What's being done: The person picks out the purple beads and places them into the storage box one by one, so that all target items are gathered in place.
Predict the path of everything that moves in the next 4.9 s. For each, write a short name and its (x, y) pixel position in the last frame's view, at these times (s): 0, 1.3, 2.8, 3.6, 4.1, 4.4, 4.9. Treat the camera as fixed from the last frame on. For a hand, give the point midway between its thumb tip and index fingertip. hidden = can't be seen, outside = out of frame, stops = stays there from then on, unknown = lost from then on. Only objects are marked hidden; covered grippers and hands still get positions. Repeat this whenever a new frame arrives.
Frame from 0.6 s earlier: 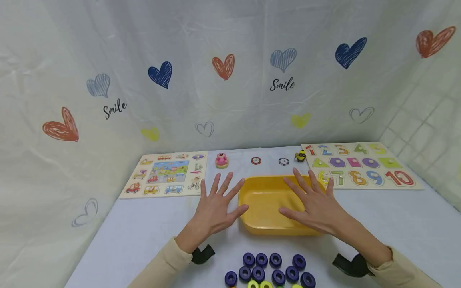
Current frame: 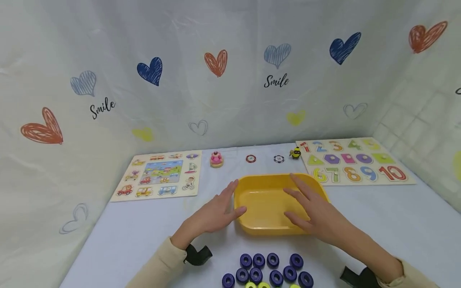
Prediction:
purple ring bead: (296, 261) (324, 261) (270, 191) (245, 192) stops
right hand: (291, 204) (327, 260) (275, 194) (251, 195) (252, 193) (254, 192) (270, 229)

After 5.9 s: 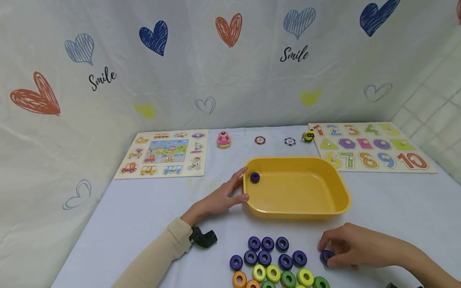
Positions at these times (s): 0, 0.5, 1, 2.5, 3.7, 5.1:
purple ring bead: (327, 258) (332, 260) (330, 255) (268, 183) (255, 185) (255, 184)
right hand: (331, 258) (342, 262) (338, 257) (274, 187) (266, 189) (301, 260)

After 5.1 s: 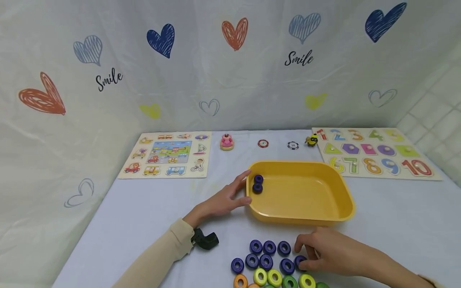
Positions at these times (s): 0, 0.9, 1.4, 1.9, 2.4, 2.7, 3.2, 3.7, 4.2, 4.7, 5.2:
purple ring bead: (300, 262) (318, 254) (333, 253) (337, 253) (338, 250) (327, 228) (298, 195) (277, 188) (266, 192) (262, 194) (258, 193)
right hand: (303, 265) (322, 257) (337, 256) (345, 256) (346, 253) (334, 232) (305, 200) (284, 192) (273, 195) stops

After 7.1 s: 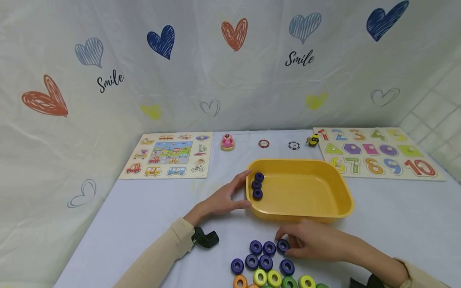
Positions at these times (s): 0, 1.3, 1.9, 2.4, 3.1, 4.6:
purple ring bead: (283, 246) (306, 252) (295, 200) (278, 193) (267, 202) (257, 204)
right hand: (287, 251) (313, 254) (301, 203) (283, 196) (276, 202) (276, 208)

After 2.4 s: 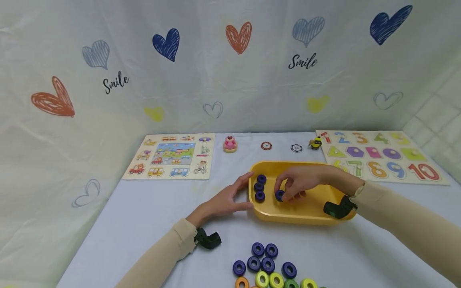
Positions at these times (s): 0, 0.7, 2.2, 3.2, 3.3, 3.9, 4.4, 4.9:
purple ring bead: (280, 195) (269, 204) (260, 206) stops
purple ring bead: (289, 270) (289, 270) (289, 270) (292, 259) (294, 256) (305, 253) (307, 239) (296, 198)
right hand: (286, 198) (279, 204) (279, 210) (297, 263) (299, 261) (312, 257) (313, 242) (302, 200)

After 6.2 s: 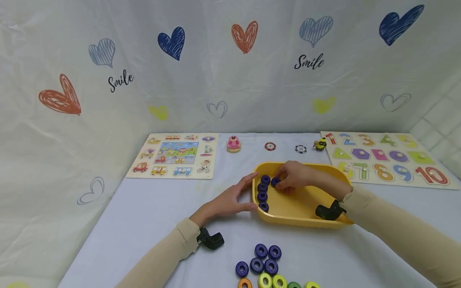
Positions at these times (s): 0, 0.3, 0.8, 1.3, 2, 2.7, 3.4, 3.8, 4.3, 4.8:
purple ring bead: (274, 252) (274, 252) (274, 252) (274, 252) (274, 252) (281, 254) (297, 258) (301, 239) (301, 206) (292, 183)
right hand: (282, 184) (283, 183) (284, 182) (287, 182) (278, 230) (285, 260) (304, 264) (308, 243) (307, 211) (298, 187)

